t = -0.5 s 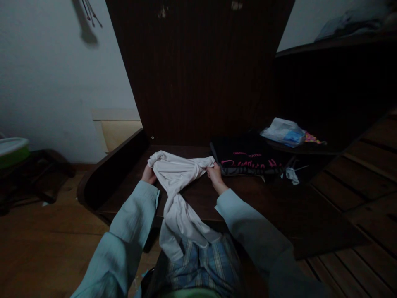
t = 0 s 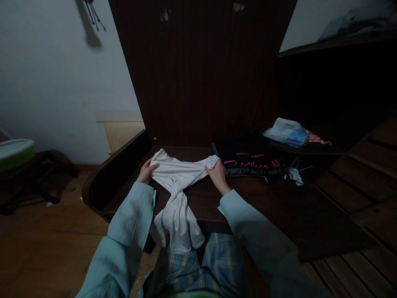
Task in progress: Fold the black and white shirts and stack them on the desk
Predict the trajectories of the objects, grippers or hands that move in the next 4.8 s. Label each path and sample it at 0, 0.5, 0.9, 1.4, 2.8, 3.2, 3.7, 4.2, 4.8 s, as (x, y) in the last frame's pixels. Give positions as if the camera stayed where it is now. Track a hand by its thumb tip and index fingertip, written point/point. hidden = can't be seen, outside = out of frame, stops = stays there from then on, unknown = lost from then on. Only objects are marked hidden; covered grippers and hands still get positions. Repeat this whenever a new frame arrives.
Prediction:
white T-shirt: (178, 195) (172, 191) (170, 194) (173, 192) (177, 183) (178, 174) stops
left hand: (160, 165)/(157, 159) (142, 162)/(139, 160) (152, 168)/(145, 165) (161, 176)/(160, 168) (175, 174)/(171, 162) (166, 171)/(164, 163) stops
right hand: (205, 167)/(211, 161) (204, 158)/(203, 145) (181, 183)/(180, 179) (189, 171)/(189, 173) (189, 169)/(189, 170) (209, 162)/(208, 155) (225, 173)/(225, 158) (227, 167)/(227, 153) (228, 166)/(232, 153)

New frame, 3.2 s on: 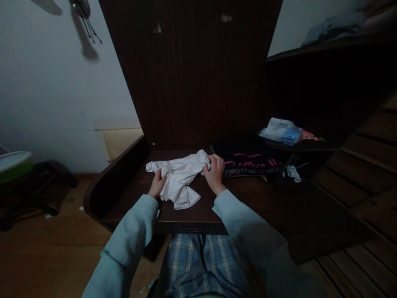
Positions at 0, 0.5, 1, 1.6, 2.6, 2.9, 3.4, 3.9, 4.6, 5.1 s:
white T-shirt: (179, 178) (178, 177) (179, 177) (180, 178) (181, 177) (182, 177) (180, 176) (181, 177) (187, 197) (189, 204)
left hand: (166, 176)/(165, 168) (167, 176)/(165, 169) (168, 176)/(165, 170) (168, 176)/(166, 170) (167, 176)/(164, 180) (174, 185)/(170, 187) (160, 178)/(153, 179) (167, 183)/(164, 180) (164, 200)/(162, 183) (155, 206)/(159, 203)
right hand: (208, 164)/(207, 157) (225, 174)/(224, 159) (227, 168)/(226, 155) (228, 167)/(230, 155) (206, 169)/(210, 177) (201, 179)/(203, 171) (206, 174)/(203, 171) (202, 174)/(202, 177) (205, 193)/(204, 186) (227, 199)/(229, 198)

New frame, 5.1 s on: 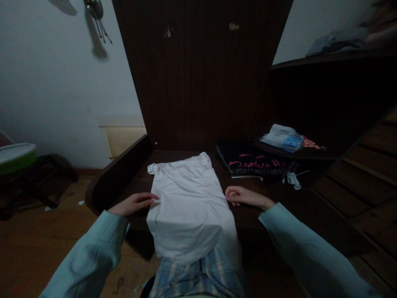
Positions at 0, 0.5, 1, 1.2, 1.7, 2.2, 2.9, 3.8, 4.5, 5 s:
white T-shirt: (188, 205) (188, 205) (183, 208) (184, 208) (191, 210) (195, 213) (193, 212) (195, 211) (197, 211) (193, 211)
left hand: (155, 205)/(159, 203) (157, 197)/(155, 181) (152, 194)/(154, 185) (151, 195)/(152, 185) (154, 194)/(154, 189) (147, 195)/(148, 191) (173, 173)/(172, 167) (166, 171)/(168, 172) (174, 180)/(175, 176) (166, 170)/(168, 164)
right hand: (226, 202)/(228, 202) (218, 187)/(220, 188) (211, 189)/(205, 186) (218, 188)/(215, 184) (231, 198)/(228, 191) (244, 201)/(238, 193) (206, 173)/(209, 171) (212, 165)/(212, 163) (209, 173)/(208, 170) (210, 169)/(206, 168)

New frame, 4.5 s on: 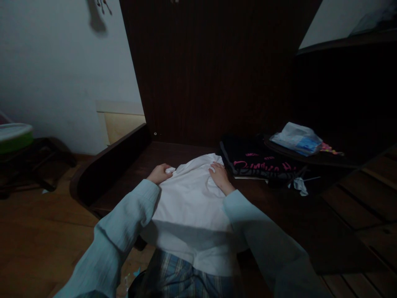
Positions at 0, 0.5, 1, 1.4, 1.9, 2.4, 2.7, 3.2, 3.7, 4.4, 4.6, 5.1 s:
white T-shirt: (193, 209) (189, 209) (189, 210) (188, 211) (188, 208) (188, 208) (186, 208) (187, 210) (188, 208) (185, 211) stops
left hand: (171, 174)/(173, 169) (163, 163)/(165, 157) (169, 166)/(169, 165) (169, 167)/(168, 169) (172, 169)/(168, 159) (162, 169)/(161, 164) (161, 169)/(162, 164) (161, 169)/(162, 164) (161, 170)/(161, 164) (152, 170)/(151, 173) (155, 164)/(153, 163) (161, 166)/(157, 161)
right hand: (210, 170)/(209, 166) (211, 166)/(206, 164) (203, 172)/(201, 172) (203, 173)/(201, 172) (212, 167)/(215, 155) (211, 170)/(214, 169) (206, 171)/(203, 170) (200, 175)/(201, 170) (218, 161)/(224, 153) (191, 180)/(191, 171) (183, 183)/(179, 176) (198, 169)/(204, 163)

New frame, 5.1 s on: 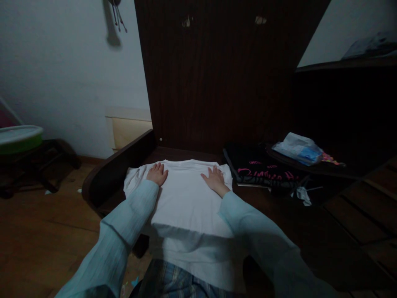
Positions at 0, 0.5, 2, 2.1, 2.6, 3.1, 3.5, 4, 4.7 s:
left hand: (166, 170)/(162, 165) (168, 171)/(165, 165) (180, 169)/(174, 161) (179, 168)/(173, 161) (177, 170)/(180, 167) (178, 171)/(179, 164) (178, 170)/(179, 164) (142, 160)/(144, 156) (142, 168)/(140, 171)
right hand: (202, 174)/(208, 168) (194, 176)/(195, 169) (199, 171)/(207, 165) (200, 172)/(206, 165) (199, 175)/(198, 169) (189, 173)/(196, 169) (180, 177)/(180, 166) (181, 177)/(183, 170) (184, 175)/(186, 168)

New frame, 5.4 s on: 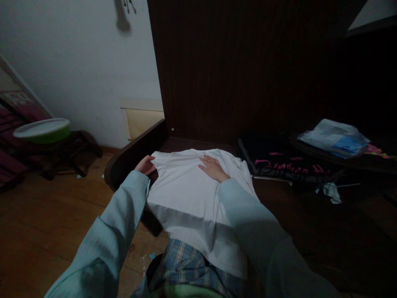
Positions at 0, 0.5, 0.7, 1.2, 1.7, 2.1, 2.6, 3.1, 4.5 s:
left hand: (155, 159)/(162, 159) (158, 157)/(153, 153) (156, 158)/(154, 150) (157, 158)/(151, 163) (156, 155)/(151, 158) (157, 157)/(156, 159) (151, 163)/(149, 156) (166, 168)/(166, 161) (151, 159)/(153, 157)

